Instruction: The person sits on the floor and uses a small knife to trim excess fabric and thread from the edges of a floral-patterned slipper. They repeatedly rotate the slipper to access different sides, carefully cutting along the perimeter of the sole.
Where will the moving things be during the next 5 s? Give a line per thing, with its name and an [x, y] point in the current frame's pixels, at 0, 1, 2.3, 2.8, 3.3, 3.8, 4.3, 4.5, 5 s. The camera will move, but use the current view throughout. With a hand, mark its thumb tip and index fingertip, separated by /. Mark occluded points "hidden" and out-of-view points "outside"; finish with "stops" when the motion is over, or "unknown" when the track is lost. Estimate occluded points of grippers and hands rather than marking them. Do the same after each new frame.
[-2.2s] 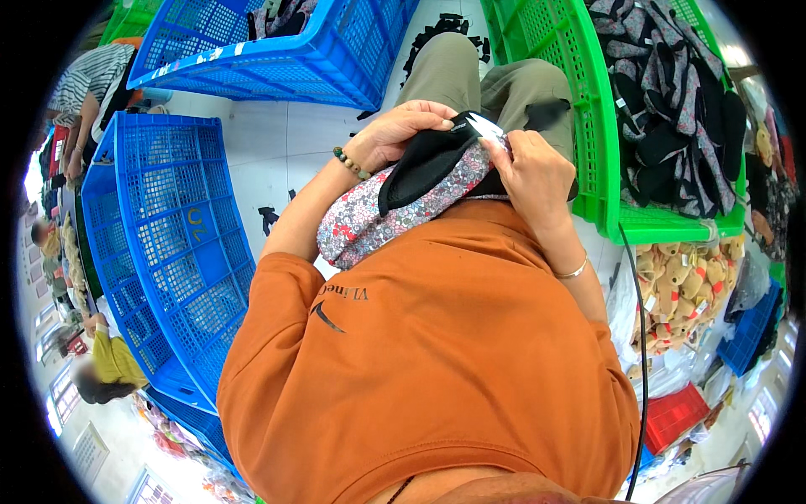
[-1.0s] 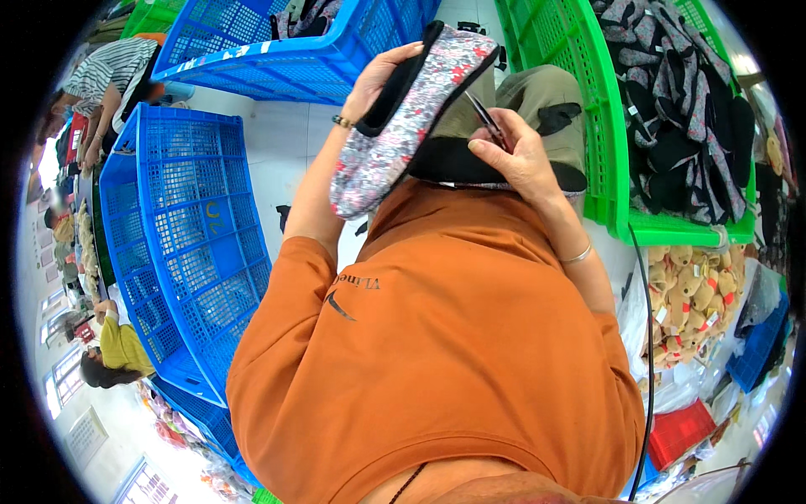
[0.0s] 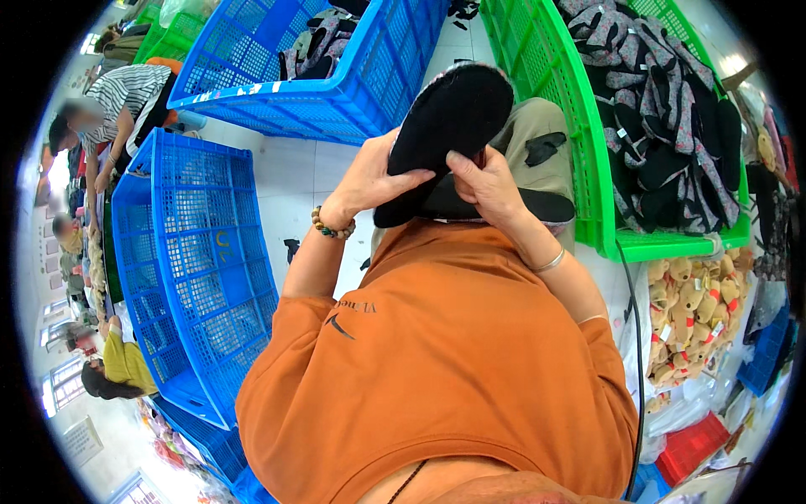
floral slipper with black sole: [443, 136] [434, 201] [437, 212] [440, 211] [440, 211] [439, 211] [441, 210] [439, 208] [432, 203]
small metal thread snips: [480, 156] [479, 143] [533, 140] [535, 154] [511, 181] [505, 177] [534, 159] [521, 161] [511, 156]
left hand: [432, 181]/[432, 133] [419, 223]/[433, 194] [464, 186]/[476, 169] [460, 186]/[471, 167] [462, 187]/[472, 169] [461, 187]/[472, 170] [454, 184]/[466, 167] [447, 181]/[460, 165] [425, 175]/[445, 161]
right hand: [452, 154]/[458, 154] [478, 142]/[486, 135] [513, 144]/[514, 148] [533, 167]/[546, 168] [509, 187]/[534, 191] [500, 184]/[524, 187] [518, 165]/[523, 172] [506, 165]/[517, 167] [499, 163]/[491, 155]

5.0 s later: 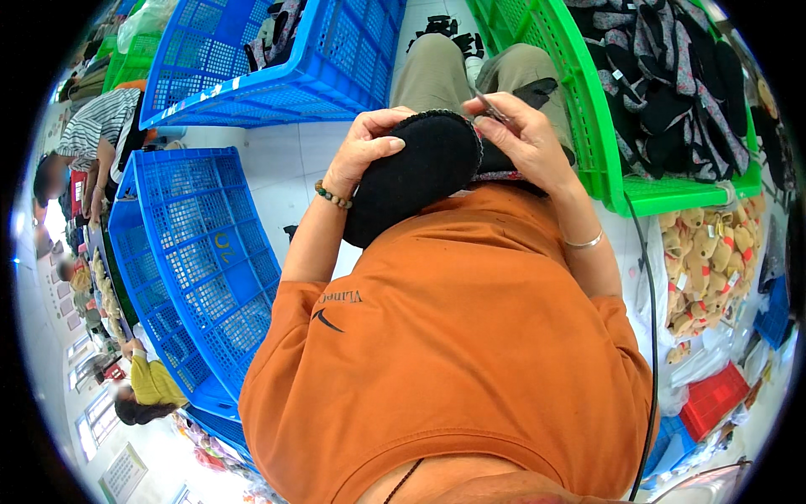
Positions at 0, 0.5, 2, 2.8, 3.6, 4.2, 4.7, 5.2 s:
floral slipper with black sole: [413, 174] [416, 183] [415, 137] [418, 142] [370, 144] [395, 159] stops
small metal thread snips: [494, 111] [498, 95] [485, 135] [486, 127] [483, 115] [486, 87] [493, 85] [500, 90]
left hand: [399, 145]/[421, 126] [399, 168]/[431, 143] [389, 172]/[411, 116] [394, 175]/[416, 120] [377, 90]/[408, 97] [392, 114]/[425, 113] [392, 121]/[430, 122] [392, 123]/[437, 123]
right hand: [481, 121]/[471, 113] [487, 114]/[478, 121] [475, 148]/[496, 139] [478, 132]/[492, 129] [469, 124]/[482, 129] [470, 100]/[474, 108] [473, 98]/[474, 108] [473, 104]/[470, 99]

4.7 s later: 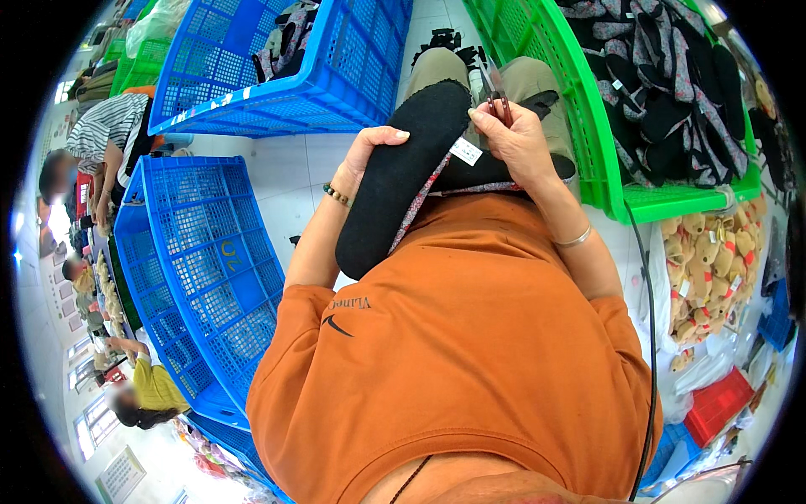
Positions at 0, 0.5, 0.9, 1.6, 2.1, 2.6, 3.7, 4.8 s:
floral slipper with black sole: [403, 174] [404, 176] [402, 175] [399, 175] [398, 175] [399, 176] [416, 106] hidden
floral slipper with black sole: [486, 174] [486, 174] [486, 174] [486, 174] [486, 174] [486, 174] [486, 174] [478, 156]
small metal thread snips: [496, 98] [503, 102] [482, 117] [483, 139] [479, 135] [474, 134] [497, 127] [533, 117]
left hand: [400, 133]/[436, 134] [400, 134]/[443, 135] [400, 135]/[446, 134] [390, 130]/[442, 134] [390, 129]/[445, 133] [386, 133]/[442, 133] [384, 65]/[410, 61] [451, 167]/[482, 122]
right hand: [477, 111]/[478, 121] [478, 117]/[475, 112] [470, 136]/[471, 134] [476, 148]/[488, 144] [469, 146]/[485, 142] [463, 142]/[477, 139] [482, 139]/[483, 145] [522, 124]/[529, 126]

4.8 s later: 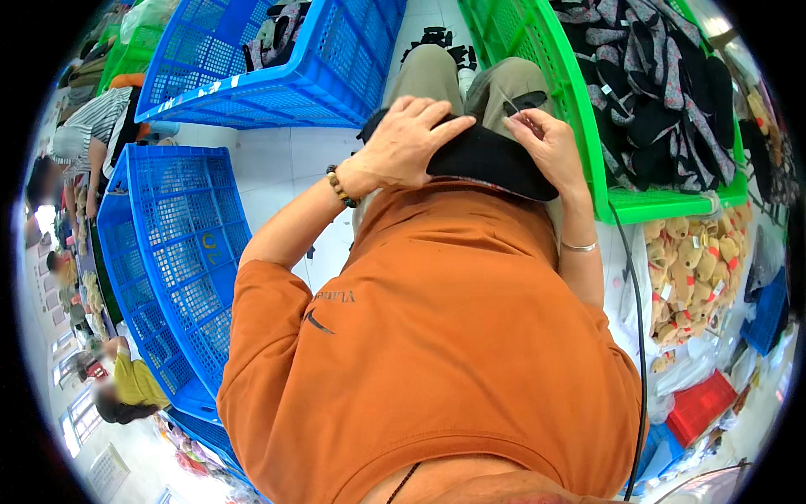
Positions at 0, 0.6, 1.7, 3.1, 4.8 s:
floral slipper with black sole: [463, 151] [490, 114] [472, 140] [455, 189] [402, 195]
small metal thread snips: [520, 116] [548, 99] [508, 135] [510, 189] [477, 116]
left hand: [435, 163]/[469, 119] [479, 110]/[500, 84] [459, 118]/[469, 118] [459, 196]/[469, 173] [439, 179]/[453, 153]
right hand: [509, 122]/[515, 125] [539, 116]/[523, 114] [458, 175]/[491, 141] [475, 214]/[485, 174] [457, 152]/[457, 148]

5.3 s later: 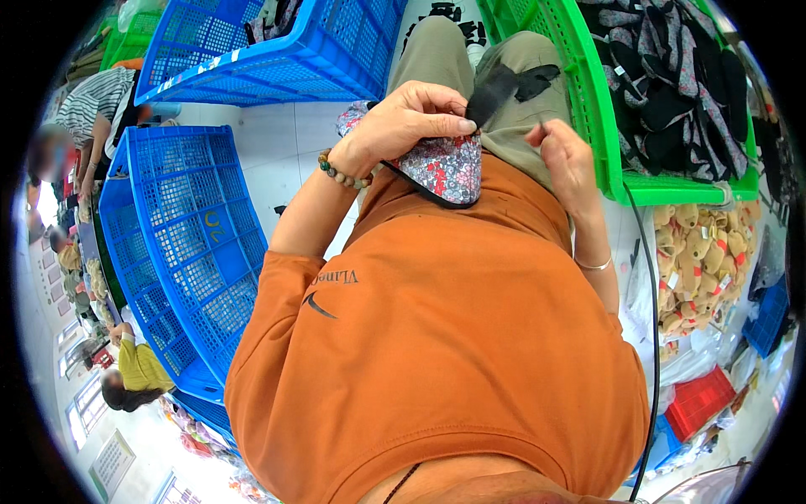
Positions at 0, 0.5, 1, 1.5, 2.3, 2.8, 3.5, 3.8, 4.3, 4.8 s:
small metal thread snips: [543, 129] [506, 145] [507, 137] [497, 135] [501, 136] [497, 138] [506, 113] [511, 105] [491, 141] [490, 139]
left hand: [467, 130]/[473, 128] [466, 115]/[475, 115] [458, 108]/[471, 105] [465, 104]/[472, 104] [459, 146]/[464, 141] [458, 144]/[463, 145] [449, 155]/[460, 146] [450, 157]/[461, 143] [454, 160]/[462, 149] [455, 161]/[464, 150]
right hand: [536, 138]/[533, 138] [498, 161]/[520, 146] [497, 151]/[521, 140] [488, 151]/[510, 134] [494, 148]/[513, 133] [494, 150]/[517, 139] [490, 137]/[501, 129] [475, 122]/[495, 109] [487, 154]/[509, 133] [488, 150]/[510, 131]

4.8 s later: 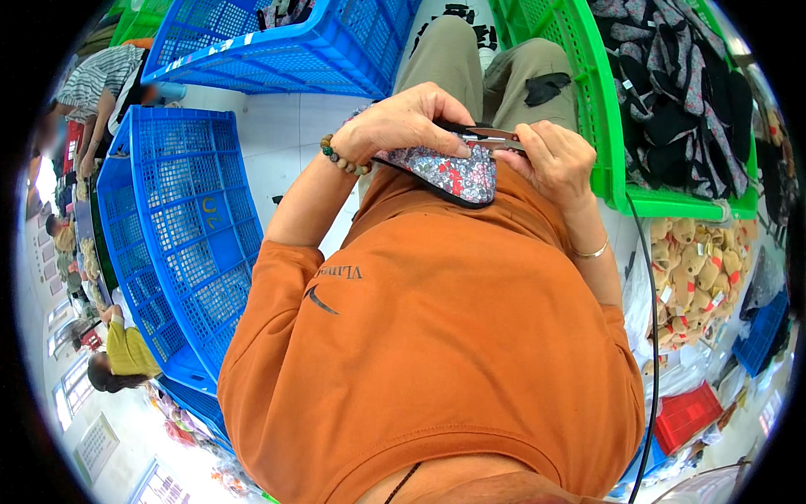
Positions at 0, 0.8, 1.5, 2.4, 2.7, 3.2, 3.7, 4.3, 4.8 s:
floral slipper with black sole: [435, 161] [436, 160] [438, 141] [407, 90] [389, 88] [386, 93] [386, 91] [427, 123] [421, 130]
small metal thread snips: [501, 139] [501, 125] [507, 141] [507, 143] [502, 140] [505, 121] [493, 132] [520, 121] [515, 127]
left hand: [465, 158]/[474, 148] [466, 159]/[476, 147] [448, 152]/[464, 139] [441, 140]/[453, 133] [441, 136]/[454, 128] [445, 134]/[459, 128] [447, 133]/[461, 128] [462, 127]/[472, 112] [455, 116]/[472, 102]
right hand: [499, 150]/[521, 133] [481, 131]/[492, 117] [503, 151]/[511, 144] [501, 155]/[515, 147] [493, 153]/[511, 144] [498, 137]/[521, 140] [492, 143]/[515, 145] [494, 122]/[505, 132] [489, 124]/[498, 129]

